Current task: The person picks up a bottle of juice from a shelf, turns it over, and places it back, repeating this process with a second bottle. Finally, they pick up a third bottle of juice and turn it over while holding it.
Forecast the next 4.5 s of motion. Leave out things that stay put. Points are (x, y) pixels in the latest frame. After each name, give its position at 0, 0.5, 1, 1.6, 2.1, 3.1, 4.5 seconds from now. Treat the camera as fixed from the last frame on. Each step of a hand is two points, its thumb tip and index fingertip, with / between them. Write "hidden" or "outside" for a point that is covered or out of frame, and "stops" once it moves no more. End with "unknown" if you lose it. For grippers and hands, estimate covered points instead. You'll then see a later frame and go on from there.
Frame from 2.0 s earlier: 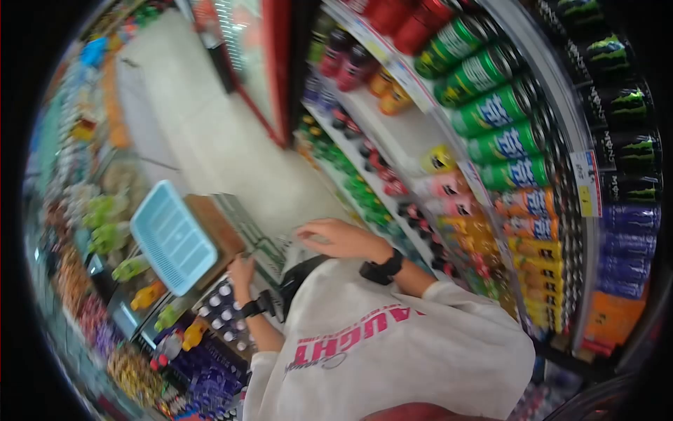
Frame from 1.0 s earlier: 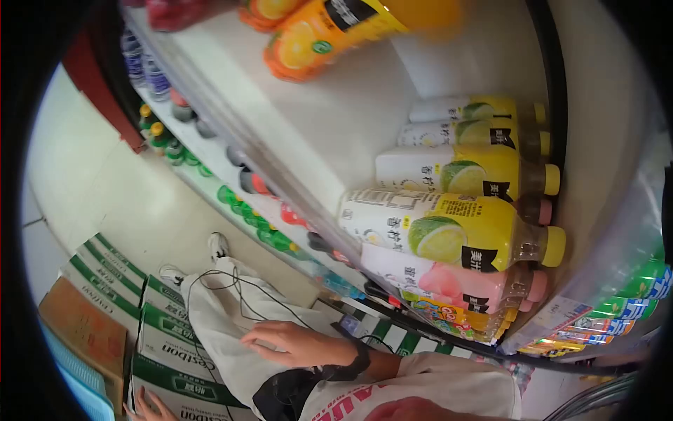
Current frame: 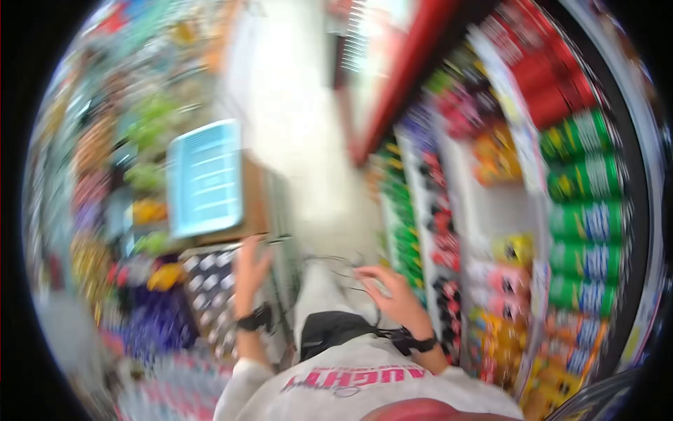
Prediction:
green juice bottle with white label: (147, 177) (147, 177) (147, 177) (147, 175) (149, 176) (296, 127) (371, 138)
left hand: (267, 254)/(261, 238) (221, 246)/(219, 239) (176, 224)/(178, 227) (151, 169)/(134, 181) (150, 167)/(139, 174) (289, 105)/(291, 95) (383, 175)/(376, 135)
right hand: (367, 283)/(360, 273) (396, 267)/(386, 254) (369, 202)/(357, 215) (285, 119)/(283, 146) (287, 118)/(288, 139) (288, 197)/(307, 163) (337, 242)/(360, 189)

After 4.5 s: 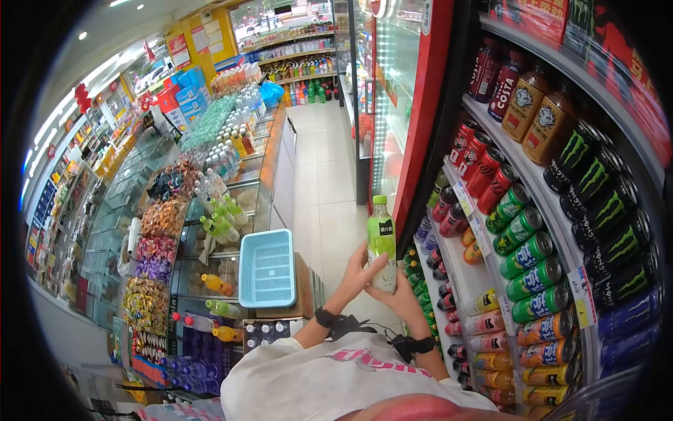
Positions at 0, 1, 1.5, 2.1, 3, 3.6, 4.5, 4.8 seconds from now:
green juice bottle with white label: (382, 243) (372, 260) (367, 262) (354, 267) (369, 252) (377, 256) stops
left hand: (386, 257)/(384, 241) (367, 235)/(381, 241) (367, 237)/(378, 246) (362, 239)/(373, 249) (389, 245)/(379, 237) (388, 257)/(394, 236) (397, 247)/(394, 241) (399, 251)/(391, 243)
right hand: (368, 288)/(377, 266) (367, 300)/(388, 277) (368, 300)/(378, 281) (367, 304)/(370, 284) (363, 289)/(375, 272) (382, 306)/(378, 294) (372, 296)/(380, 274) (370, 297)/(381, 274)

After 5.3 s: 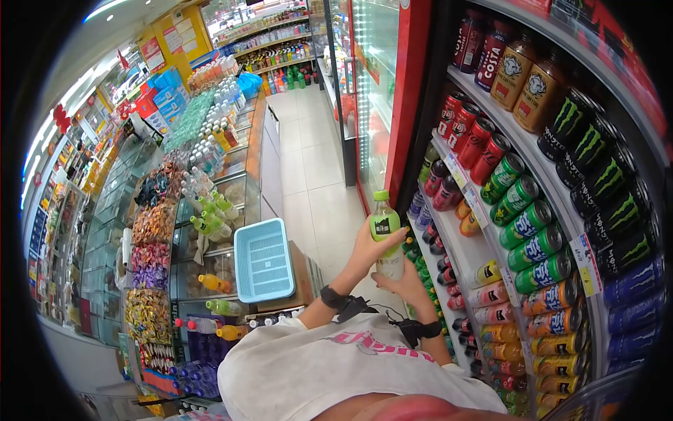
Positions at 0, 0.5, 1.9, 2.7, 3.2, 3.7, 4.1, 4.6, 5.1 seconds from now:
green juice bottle with white label: (386, 236) (406, 226) (389, 211) (382, 224) (375, 222) (415, 237) (417, 251) (428, 254) (425, 247)
left hand: (401, 231)/(392, 220) (410, 260)/(412, 247) (395, 246)/(391, 224) (374, 216)/(389, 226) (371, 219)/(381, 221) (399, 263)/(402, 226) (405, 268)/(411, 236) (411, 275)/(416, 240) (409, 266)/(407, 238)
right hand: (374, 276)/(381, 258) (391, 269)/(397, 251) (390, 264)/(396, 241) (399, 251)/(395, 253) (404, 253)/(400, 254) (401, 254)/(413, 231) (403, 260)/(418, 244) (411, 264)/(425, 250) (414, 258)/(423, 247)

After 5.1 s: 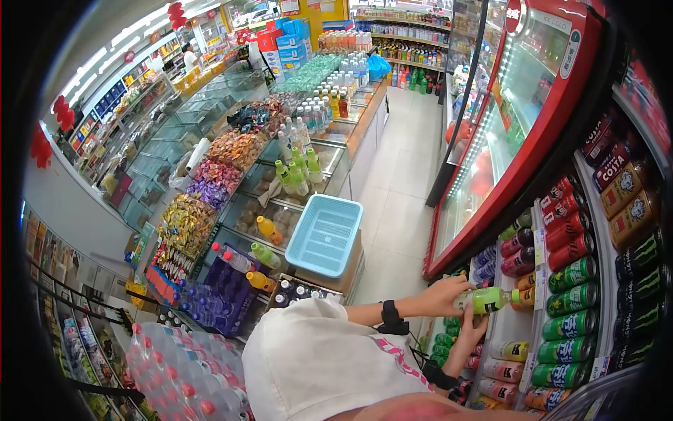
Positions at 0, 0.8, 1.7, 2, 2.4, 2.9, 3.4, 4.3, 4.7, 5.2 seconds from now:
green juice bottle with white label: (485, 301) (489, 308) (485, 311) (486, 310) (485, 311) (483, 310) (484, 312) (485, 311) (480, 312) (479, 318)
left hand: (464, 311)/(475, 286) (469, 318)/(484, 295) (465, 323)/(479, 300) (466, 323)/(479, 300) (465, 323)/(478, 300) (464, 322)/(477, 299) (464, 325)/(477, 300) (465, 326)/(477, 303) stops
right hand: (470, 305)/(481, 299) (473, 307)/(484, 302) (469, 310)/(486, 305) (470, 310)/(486, 306) (469, 309)/(486, 304) (468, 309)/(485, 303) (467, 311)/(483, 305) (472, 313)/(481, 309) (464, 315)/(474, 310) (465, 321)/(475, 315)

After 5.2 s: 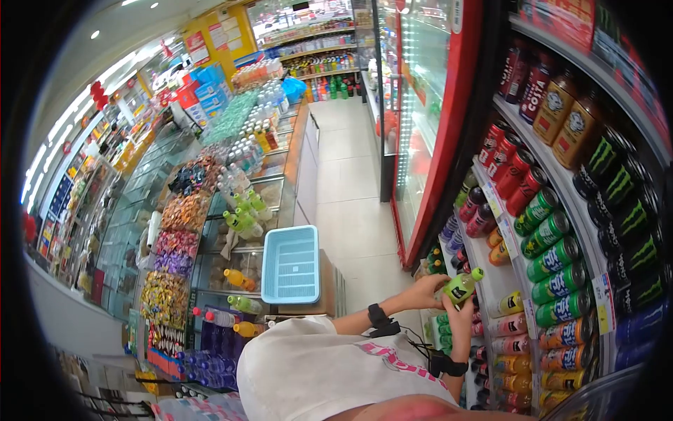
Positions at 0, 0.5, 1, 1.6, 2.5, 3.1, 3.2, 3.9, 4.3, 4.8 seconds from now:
green juice bottle with white label: (459, 288) (461, 285) (480, 285) (500, 276) (473, 274) (406, 325) (408, 325) (416, 300) (481, 293) (497, 290)
left hand: (445, 305)/(450, 279) (458, 303)/(454, 292) (475, 299)/(474, 281) (504, 283)/(495, 278) (470, 286)/(463, 274) (406, 325)/(399, 323) (410, 325)/(402, 324) (412, 314)/(407, 300) (481, 304)/(476, 289) (501, 298)/(490, 285)
right hand: (445, 297)/(454, 288) (471, 305)/(480, 297) (467, 321)/(470, 318) (448, 331)/(451, 329) (438, 342)/(438, 341) (434, 348)/(433, 350) (435, 349)/(433, 351) (434, 340)/(432, 341) (456, 341)/(451, 339) (483, 345)/(479, 342)

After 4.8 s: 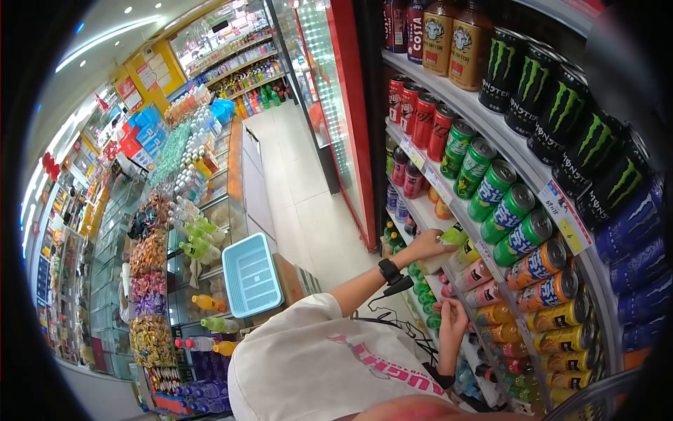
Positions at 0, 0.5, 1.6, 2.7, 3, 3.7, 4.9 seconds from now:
left hand: (454, 250)/(441, 240) (439, 259)/(432, 242) (462, 242)/(457, 224) (475, 232)/(474, 205) (489, 230)/(483, 215) (494, 227)/(498, 201) (491, 229)/(497, 213)
right hand: (447, 302)/(442, 301) (443, 289)/(438, 289) (446, 284)/(442, 284) (446, 290)/(443, 289) (444, 293)/(440, 294) (428, 308)/(427, 309) (433, 315)/(431, 316)

